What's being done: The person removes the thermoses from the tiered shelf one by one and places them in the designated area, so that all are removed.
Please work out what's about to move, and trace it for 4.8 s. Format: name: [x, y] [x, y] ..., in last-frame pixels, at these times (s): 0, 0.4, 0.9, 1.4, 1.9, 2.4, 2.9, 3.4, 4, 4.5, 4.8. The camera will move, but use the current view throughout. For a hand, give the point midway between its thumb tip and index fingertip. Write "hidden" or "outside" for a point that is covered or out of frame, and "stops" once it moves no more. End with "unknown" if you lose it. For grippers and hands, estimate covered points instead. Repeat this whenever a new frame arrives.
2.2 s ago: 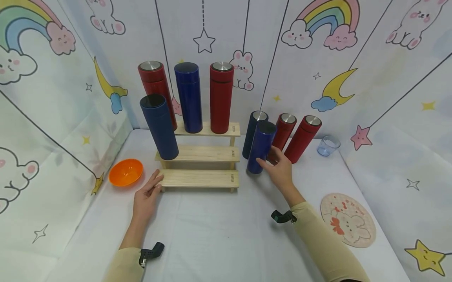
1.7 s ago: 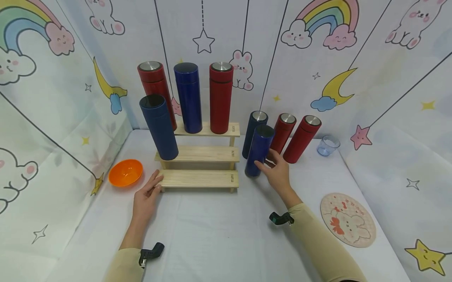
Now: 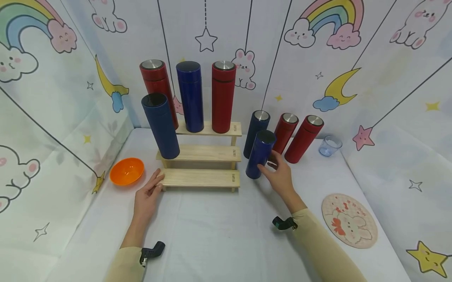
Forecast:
right hand: [264, 157] [275, 139] [267, 125] [244, 128] [225, 130] [204, 129] [183, 133] [171, 130] stops

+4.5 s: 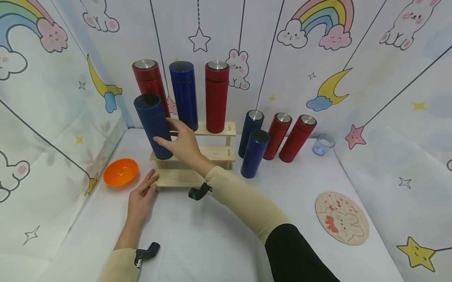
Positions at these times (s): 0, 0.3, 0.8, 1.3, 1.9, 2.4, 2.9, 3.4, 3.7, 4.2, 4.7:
matte navy thermos: [154, 127] [156, 128] [169, 128] [183, 132] [206, 138] [226, 144] [244, 152] [260, 155] [270, 158] [282, 153] [281, 153]
right hand: [159, 128] [161, 128] [173, 131] [188, 136] [209, 141] [229, 148] [247, 155] [264, 160] [275, 161] [288, 155] [286, 155]

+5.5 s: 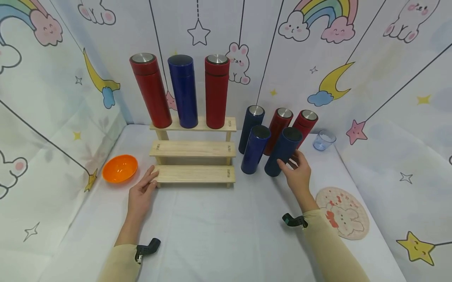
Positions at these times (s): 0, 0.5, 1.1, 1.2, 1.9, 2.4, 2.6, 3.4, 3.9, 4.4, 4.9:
right hand: [286, 154] [290, 149] [297, 132] [296, 130] [282, 125] [263, 125] [257, 123] [236, 103] [223, 91] [218, 92] [217, 94]

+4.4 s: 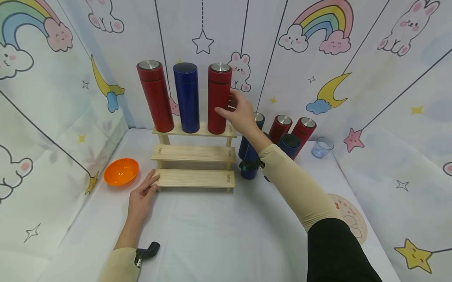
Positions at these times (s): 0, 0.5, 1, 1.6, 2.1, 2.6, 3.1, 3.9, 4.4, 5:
red thermos with silver lid: [218, 99] [217, 99] [220, 106] [235, 130] [246, 147] [258, 158] [269, 168] [299, 169] [303, 165] [307, 161]
right hand: [220, 98] [220, 100] [223, 109] [238, 133] [248, 149] [260, 161] [272, 170] [303, 172] [308, 166] [311, 162]

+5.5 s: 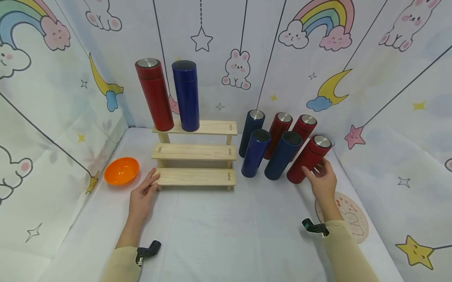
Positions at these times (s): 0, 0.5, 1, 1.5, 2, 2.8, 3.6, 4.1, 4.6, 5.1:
right hand: [313, 160] [321, 156] [340, 126] [309, 114] [277, 106] [237, 99] [205, 96] [191, 100] [189, 103] [190, 104]

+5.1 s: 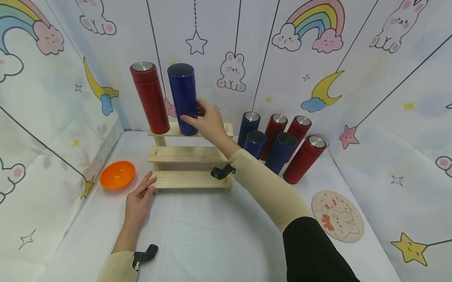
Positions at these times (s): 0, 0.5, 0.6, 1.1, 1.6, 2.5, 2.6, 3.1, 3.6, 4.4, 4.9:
glossy blue thermos: [184, 99] [195, 106] [199, 109] [220, 124] [241, 143] [254, 168] [255, 170] [263, 172] [268, 174] stops
right hand: [186, 107] [196, 115] [199, 117] [221, 133] [241, 151] [254, 174] [255, 175] [262, 178] [268, 179] [270, 177] [280, 164]

